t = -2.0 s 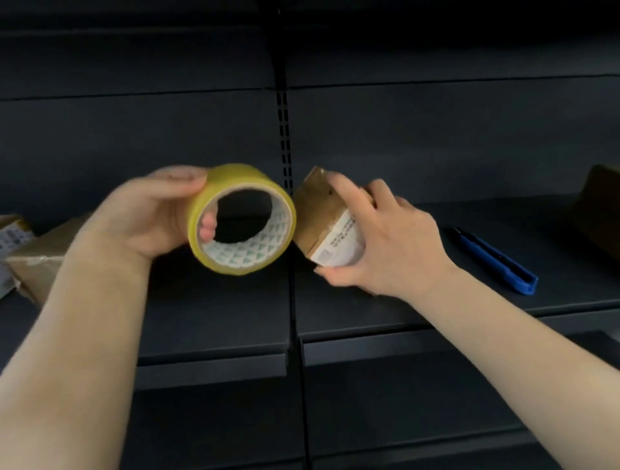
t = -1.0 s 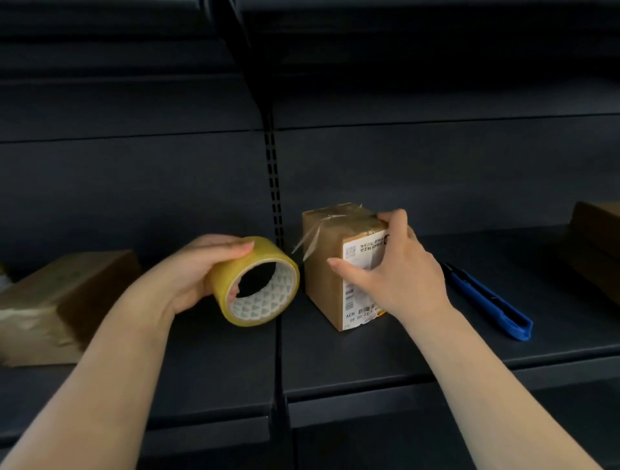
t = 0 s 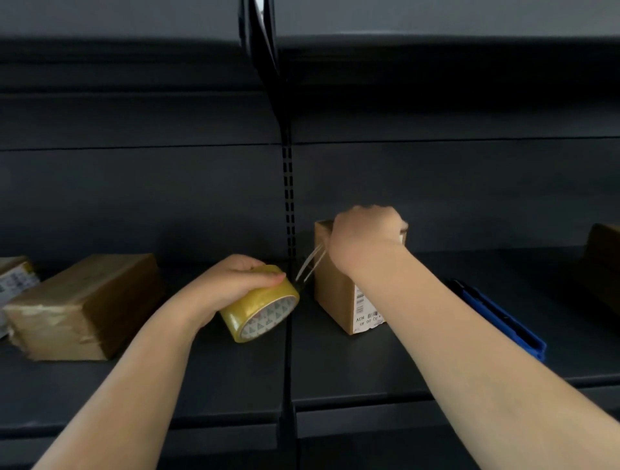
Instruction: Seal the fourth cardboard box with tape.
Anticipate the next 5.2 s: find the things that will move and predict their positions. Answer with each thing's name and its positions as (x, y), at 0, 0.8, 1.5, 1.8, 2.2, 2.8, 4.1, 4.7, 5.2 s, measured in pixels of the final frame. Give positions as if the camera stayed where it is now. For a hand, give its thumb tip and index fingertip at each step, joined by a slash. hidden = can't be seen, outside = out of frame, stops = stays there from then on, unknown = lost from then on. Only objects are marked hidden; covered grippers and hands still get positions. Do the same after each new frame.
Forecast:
yellowish packing tape roll: (260, 304) (286, 282) (302, 287) (302, 294) (300, 297) (249, 319) (257, 249) (274, 236) (278, 258)
small cardboard box with label: (356, 276) (376, 268) (390, 290) (385, 299) (380, 299) (371, 294) (345, 271) (364, 266) (370, 276)
left hand: (289, 274)/(285, 278) (306, 254)/(293, 264) (322, 264)/(314, 274) (321, 266)/(312, 279) (322, 270)/(312, 284) (295, 293)/(268, 307) (272, 220)/(246, 230) (301, 205)/(275, 221) (292, 234)/(270, 245)
right hand: (339, 228)/(357, 218) (350, 209)/(368, 228) (401, 237)/(408, 257) (400, 247)/(404, 265) (359, 342)/(329, 267) (332, 304)/(322, 254) (318, 274)/(307, 208) (356, 256)/(348, 200) (375, 257)/(365, 220)

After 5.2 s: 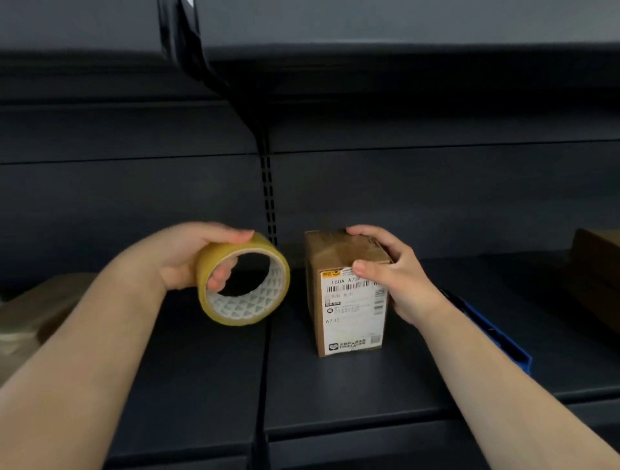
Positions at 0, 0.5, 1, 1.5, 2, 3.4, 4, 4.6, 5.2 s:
yellowish packing tape roll: (243, 278) (245, 315) (238, 310) (258, 317) (267, 306) (237, 328) (261, 354) (289, 355) (291, 351)
small cardboard box with label: (347, 292) (343, 291) (344, 296) (356, 286) (376, 279) (341, 303) (347, 283) (358, 277) (358, 277)
blue utility knife: (491, 331) (491, 331) (491, 331) (491, 331) (491, 331) (491, 331) (481, 327) (476, 325) (377, 289)
left hand: (255, 254)/(237, 263) (278, 285)/(264, 297) (264, 288)/(261, 296) (287, 277)/(279, 299) (288, 276)/(282, 295) (271, 308)/(279, 291) (306, 308)/(320, 271) (327, 306)/(341, 274) (325, 307)/(337, 271)
right hand: (350, 273)/(342, 233) (340, 262)/(334, 240) (291, 293)/(313, 241) (322, 258)/(311, 217) (385, 233)/(365, 206) (293, 316)/(309, 288) (340, 296)/(323, 255) (447, 307)/(473, 312) (383, 279)/(366, 258)

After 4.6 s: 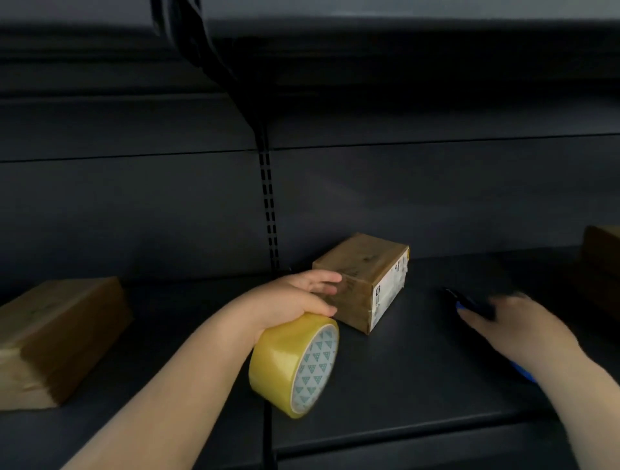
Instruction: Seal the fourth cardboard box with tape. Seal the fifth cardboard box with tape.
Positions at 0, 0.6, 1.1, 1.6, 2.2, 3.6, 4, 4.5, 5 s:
yellowish packing tape roll: (294, 365) (297, 360) (296, 360) (295, 361) (270, 366) (178, 375) (226, 398) (407, 376) (476, 362)
small cardboard box with label: (363, 281) (363, 281) (363, 281) (363, 281) (366, 280) (279, 306) stops
blue utility knife: (494, 331) (407, 306) (450, 325) (539, 377) (539, 377) (539, 377) (489, 347) outside outside
left hand: (334, 312)/(348, 277) (332, 313)/(343, 274) (332, 313)/(346, 275) (331, 312)/(348, 274) (313, 321)/(322, 286) (198, 295)/(205, 242) (244, 336)/(256, 243) (404, 297)/(410, 255) (462, 289)/(471, 254)
right hand: (457, 310)/(483, 314) (395, 284)/(375, 261) (437, 312)/(415, 294) (366, 258)/(365, 235) (340, 278)/(343, 245) (309, 288)/(310, 243) (478, 349)/(475, 314) (510, 308)/(509, 288) outside

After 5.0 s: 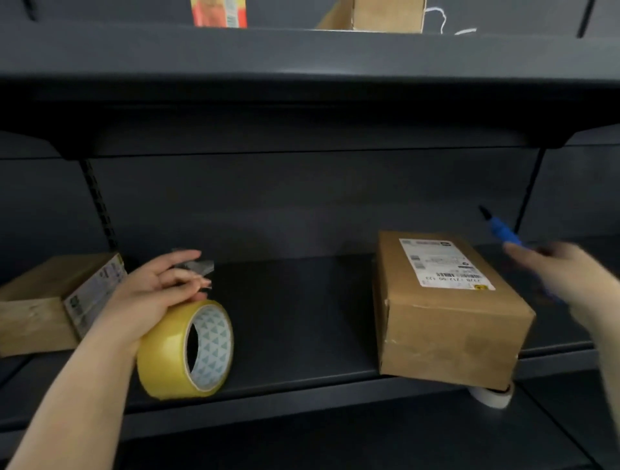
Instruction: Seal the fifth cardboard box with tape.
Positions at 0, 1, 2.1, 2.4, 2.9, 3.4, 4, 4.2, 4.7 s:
yellowish packing tape roll: (186, 350) (173, 330) (200, 366) (187, 367) (181, 366) (152, 365) (168, 358) (168, 356) (181, 343)
blue utility knife: (517, 247) (431, 293) (446, 305) stops
large cardboard box with label: (449, 308) (449, 308) (310, 250) (305, 262) (303, 261) (312, 229) (313, 273) (323, 259) (328, 278)
left hand: (199, 285)/(205, 253) (197, 270)/(202, 247) (235, 306)/(256, 246) (227, 310)/(253, 260) (225, 313)/(251, 262) (193, 313)/(219, 259) (214, 308)/(241, 264) (205, 302)/(228, 253) (221, 282)/(221, 248)
right hand: (498, 243)/(505, 262) (422, 297)/(450, 297) (330, 262)/(332, 221) (318, 288)/(339, 223) (286, 209)/(259, 150) (355, 241)/(334, 146) (357, 323)/(373, 218) (351, 328)/(387, 212) (315, 354)/(306, 279)

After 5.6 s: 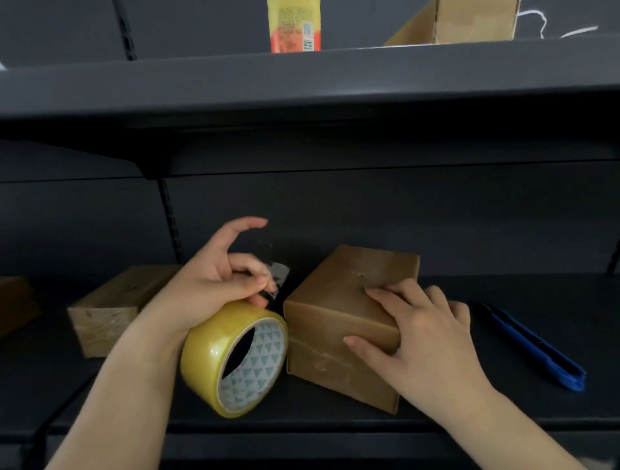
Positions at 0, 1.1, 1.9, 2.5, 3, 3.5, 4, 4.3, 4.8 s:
yellowish packing tape roll: (234, 360) (248, 365) (229, 370) (235, 324) (243, 303) (216, 310) (374, 453) (392, 445) (292, 412)
large cardboard box with label: (353, 323) (387, 319) stops
left hand: (279, 297)/(273, 221) (294, 308)/(307, 234) (246, 332)/(254, 266) (220, 360)/(239, 329) (238, 277)/(255, 283) (217, 276)/(228, 290) (277, 320)/(289, 336) (378, 423)/(378, 357) (265, 364)/(274, 345)
right hand: (342, 338)/(362, 301) (273, 280)/(286, 289) (214, 268)/(231, 277) (246, 250)/(254, 256) (352, 245)/(351, 242) (409, 227)/(411, 226) (367, 203)/(367, 204) (272, 167)/(296, 180) (243, 129)/(270, 150)

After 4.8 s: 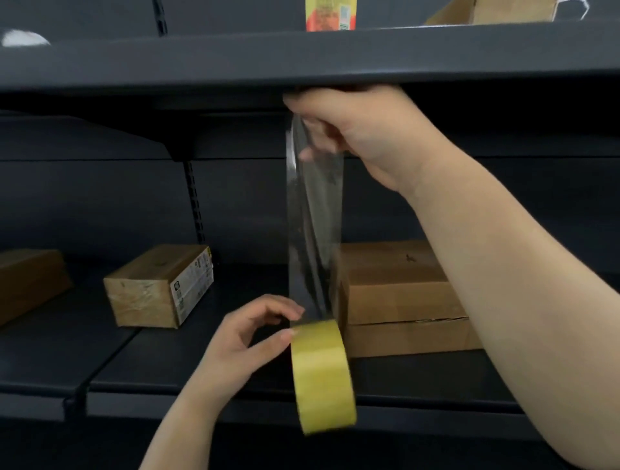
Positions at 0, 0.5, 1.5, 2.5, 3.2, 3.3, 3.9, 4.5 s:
yellowish packing tape roll: (323, 377) (253, 343) (273, 261) (292, 290) (294, 298) (285, 297) stops
left hand: (296, 333)/(302, 318) (239, 303)/(271, 319) (310, 239)/(287, 243) (310, 268)/(298, 276) (311, 275)/(304, 284) (304, 270)/(291, 282) (292, 278)/(289, 288) (293, 272)/(274, 287)
right hand: (284, 108)/(311, 129) (333, 102)/(349, 108) (470, 241)/(476, 244) (461, 246)/(466, 239) (348, 271)/(341, 245) (365, 259)/(359, 245) (425, 241)/(443, 233) (411, 249)/(420, 242)

